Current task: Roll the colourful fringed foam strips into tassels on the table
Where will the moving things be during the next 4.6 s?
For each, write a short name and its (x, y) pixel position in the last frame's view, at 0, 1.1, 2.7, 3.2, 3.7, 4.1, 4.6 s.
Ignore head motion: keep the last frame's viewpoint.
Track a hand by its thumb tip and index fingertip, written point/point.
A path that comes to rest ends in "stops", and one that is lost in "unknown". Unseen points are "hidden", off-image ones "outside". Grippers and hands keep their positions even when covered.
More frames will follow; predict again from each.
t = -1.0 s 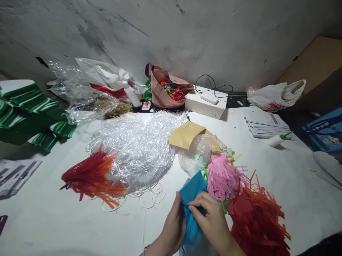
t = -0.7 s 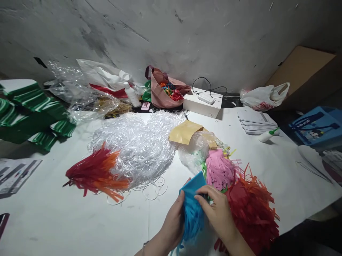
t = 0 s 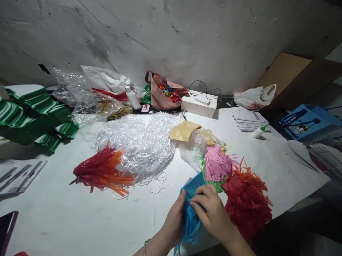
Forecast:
thick stack of blue fringed sheets: (192, 206) (191, 210) (246, 196) stops
blue fringed sheet: hidden hidden outside (186, 255) (162, 228) (163, 215) (171, 209)
left hand: (186, 189)/(195, 183) (192, 208)/(197, 195) (243, 203)/(237, 187) unknown
right hand: (195, 201)/(191, 204) (208, 205)/(194, 201) outside (194, 234)/(187, 232) (184, 228)/(176, 221) (173, 235)/(168, 220) (170, 232)/(166, 222)

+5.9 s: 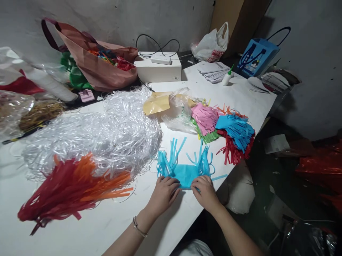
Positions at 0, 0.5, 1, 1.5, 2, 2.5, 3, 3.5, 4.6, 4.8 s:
left hand: (180, 188)/(181, 189) (180, 191)/(181, 190) (181, 191)/(181, 189) (177, 182)/(179, 186) (176, 168)/(173, 172) (178, 171)/(178, 170) (174, 182)/(177, 180) (178, 174)/(181, 173) (179, 167)/(181, 164) (181, 169)/(183, 169)
right hand: (193, 186)/(191, 190) (190, 188)/(192, 191) (187, 193)/(187, 191) (190, 183)/(188, 184) (194, 168)/(193, 171) (188, 177)/(186, 178) (192, 177)/(189, 178) (195, 176)/(192, 175) (190, 171)/(189, 174) (190, 173)/(190, 173)

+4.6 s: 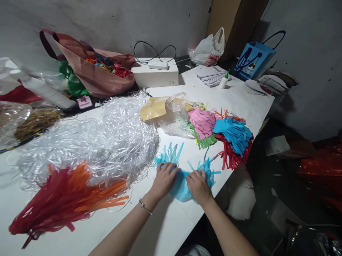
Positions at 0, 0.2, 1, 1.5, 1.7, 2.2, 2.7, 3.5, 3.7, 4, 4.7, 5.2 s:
left hand: (176, 174)/(179, 171) (178, 176)/(181, 175) (177, 179)/(180, 179) (177, 177)/(177, 179) (177, 175)/(177, 178) (180, 180)/(182, 181) (180, 177)/(181, 179) (182, 175)/(182, 178) (182, 174)/(182, 176) (178, 179)/(182, 178) (180, 173)/(179, 178) (181, 174)/(182, 176)
right hand: (188, 178)/(186, 181) (188, 179)/(187, 180) (192, 180)/(189, 181) (196, 176)/(196, 178) (197, 174)/(198, 176) (189, 179)/(188, 182) (190, 177)/(190, 179) (190, 176)/(189, 178) (188, 174)/(188, 178) (187, 174)/(186, 176) (185, 174)/(185, 177) (184, 172)/(185, 175)

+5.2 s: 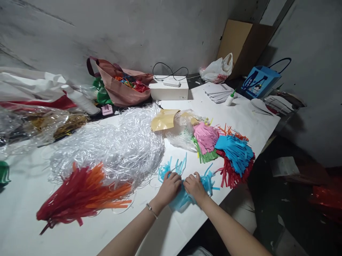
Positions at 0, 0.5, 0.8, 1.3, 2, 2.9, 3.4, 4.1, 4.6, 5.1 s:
blue fringed sheet: (183, 182) (214, 156) (252, 135) (204, 171) (197, 171) (200, 146) (201, 136) (192, 173) (192, 205) (192, 219)
blue fringed sheet: (181, 200) (191, 193) (189, 175) (194, 151) stops
left hand: (182, 186)/(182, 188) (182, 192)/(184, 180) (182, 176)/(182, 168) (203, 175)/(202, 174) (194, 174)/(193, 176) (183, 130)/(181, 130) (186, 129)/(186, 132) (186, 175)/(188, 176) (187, 206)/(192, 205) (185, 215)/(189, 218)
right hand: (184, 184)/(185, 187) (221, 152)/(218, 153) (261, 133)/(257, 131) (208, 172)/(199, 172) (198, 173)/(193, 171) unknown

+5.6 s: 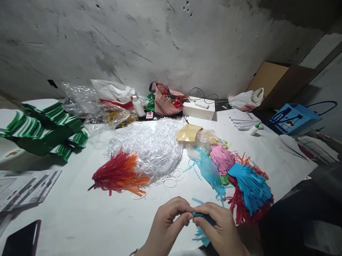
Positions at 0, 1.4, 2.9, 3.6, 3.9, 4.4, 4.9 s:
blue fringed sheet: (199, 215) (164, 227) (117, 173) stops
blue fringed sheet: (208, 169) (208, 169) (206, 167) (207, 180) (189, 203) (195, 207) (194, 208)
left hand: (191, 213)/(194, 218) (148, 232)/(152, 236) (173, 206)/(172, 199) (200, 183)/(208, 184) (172, 206)/(179, 201) (190, 223)/(196, 205) (188, 221)/(192, 206)
right hand: (197, 217)/(194, 219) (167, 227)/(163, 233) (210, 187)/(209, 174) (205, 192)/(200, 186) (195, 214)/(192, 213) (197, 221)/(200, 206) (200, 223)/(194, 215)

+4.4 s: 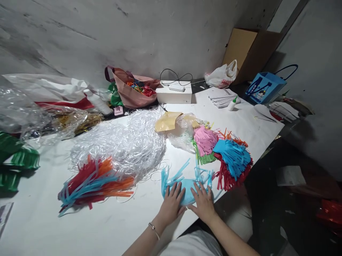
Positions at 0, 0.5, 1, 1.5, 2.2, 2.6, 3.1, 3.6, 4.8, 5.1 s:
blue fringed sheet: (187, 191) (186, 192) (180, 189) (181, 186) (181, 186) (181, 186) (181, 186) (182, 186) (182, 191) (182, 192)
left hand: (184, 206)/(186, 189) (182, 205)/(183, 191) (175, 200)/(173, 186) (173, 186)/(174, 189) (172, 184)/(173, 179) (174, 186)/(176, 180) (170, 184)/(172, 184) (175, 195)/(180, 189) (173, 203)/(179, 202) (173, 203)/(177, 203)
right hand: (190, 202)/(191, 189) (193, 203)/(186, 198) (188, 190)/(189, 192) (188, 182)/(190, 186) (188, 182)/(190, 185) (188, 183)/(190, 186) (188, 182)/(190, 185) (189, 182)/(190, 184) (194, 195)/(189, 196) (192, 196)/(191, 197)

